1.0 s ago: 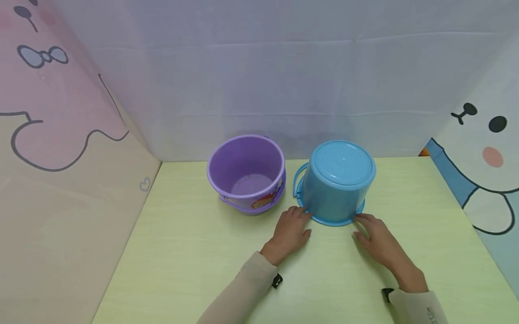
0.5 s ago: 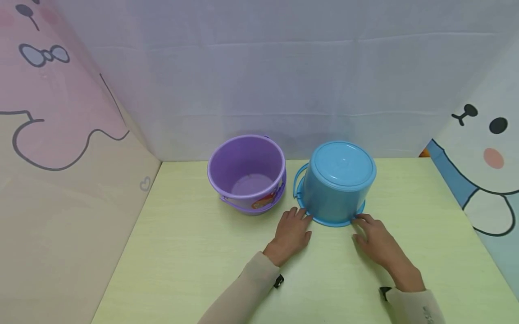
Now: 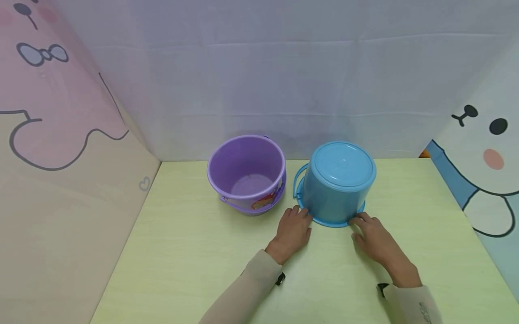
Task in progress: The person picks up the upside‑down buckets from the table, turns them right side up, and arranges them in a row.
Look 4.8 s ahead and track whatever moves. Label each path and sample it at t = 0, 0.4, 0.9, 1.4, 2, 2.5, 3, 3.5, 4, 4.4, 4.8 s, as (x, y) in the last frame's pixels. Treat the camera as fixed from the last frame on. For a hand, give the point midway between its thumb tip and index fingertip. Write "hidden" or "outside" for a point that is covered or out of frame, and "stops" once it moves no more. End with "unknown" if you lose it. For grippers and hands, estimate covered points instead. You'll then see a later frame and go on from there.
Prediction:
right hand: (350, 230) (349, 231) (349, 233) (352, 232) (352, 227) (352, 226) (354, 225) (355, 226) (353, 222) (355, 221) (358, 221)

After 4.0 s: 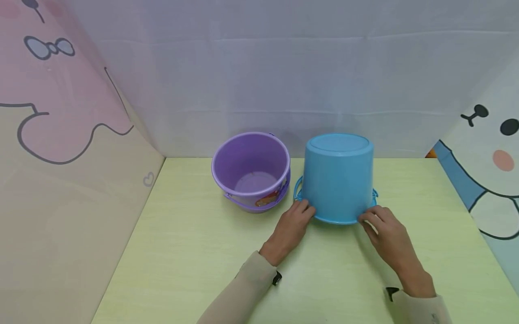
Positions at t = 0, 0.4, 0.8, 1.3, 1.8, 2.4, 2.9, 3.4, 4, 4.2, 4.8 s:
left hand: (311, 216) (311, 216) (313, 215) (313, 214) (313, 213) (313, 213) (313, 212) (314, 210) (313, 207) stops
right hand: (358, 221) (359, 221) (363, 221) (366, 219) (370, 215) (371, 213) (373, 212) (378, 208) (379, 207) stops

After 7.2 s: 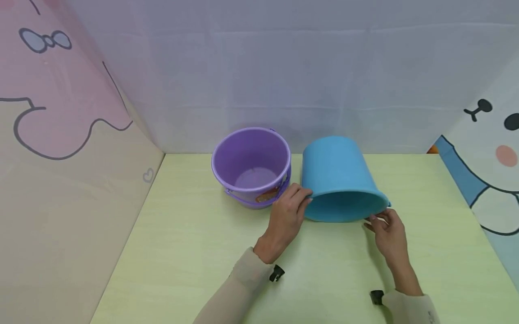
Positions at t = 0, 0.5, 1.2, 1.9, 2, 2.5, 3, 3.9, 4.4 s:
right hand: (372, 213) (374, 211) (386, 207) (386, 208) (385, 208) (383, 209) (390, 203) stops

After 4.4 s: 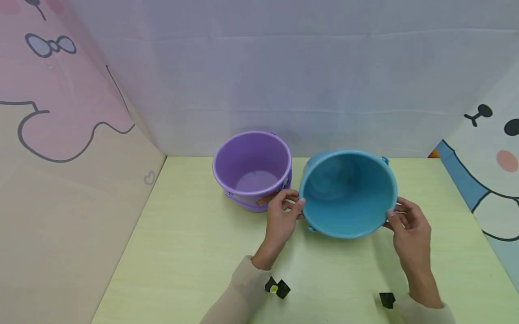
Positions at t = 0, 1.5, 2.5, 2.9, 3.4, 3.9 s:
blue plastic bucket: (345, 192) (347, 184) (345, 178) stops
left hand: (302, 198) (305, 193) (305, 182) (306, 180) (305, 176) (305, 175)
right hand: (391, 203) (390, 197) (389, 182) (387, 177) (385, 174) (385, 172)

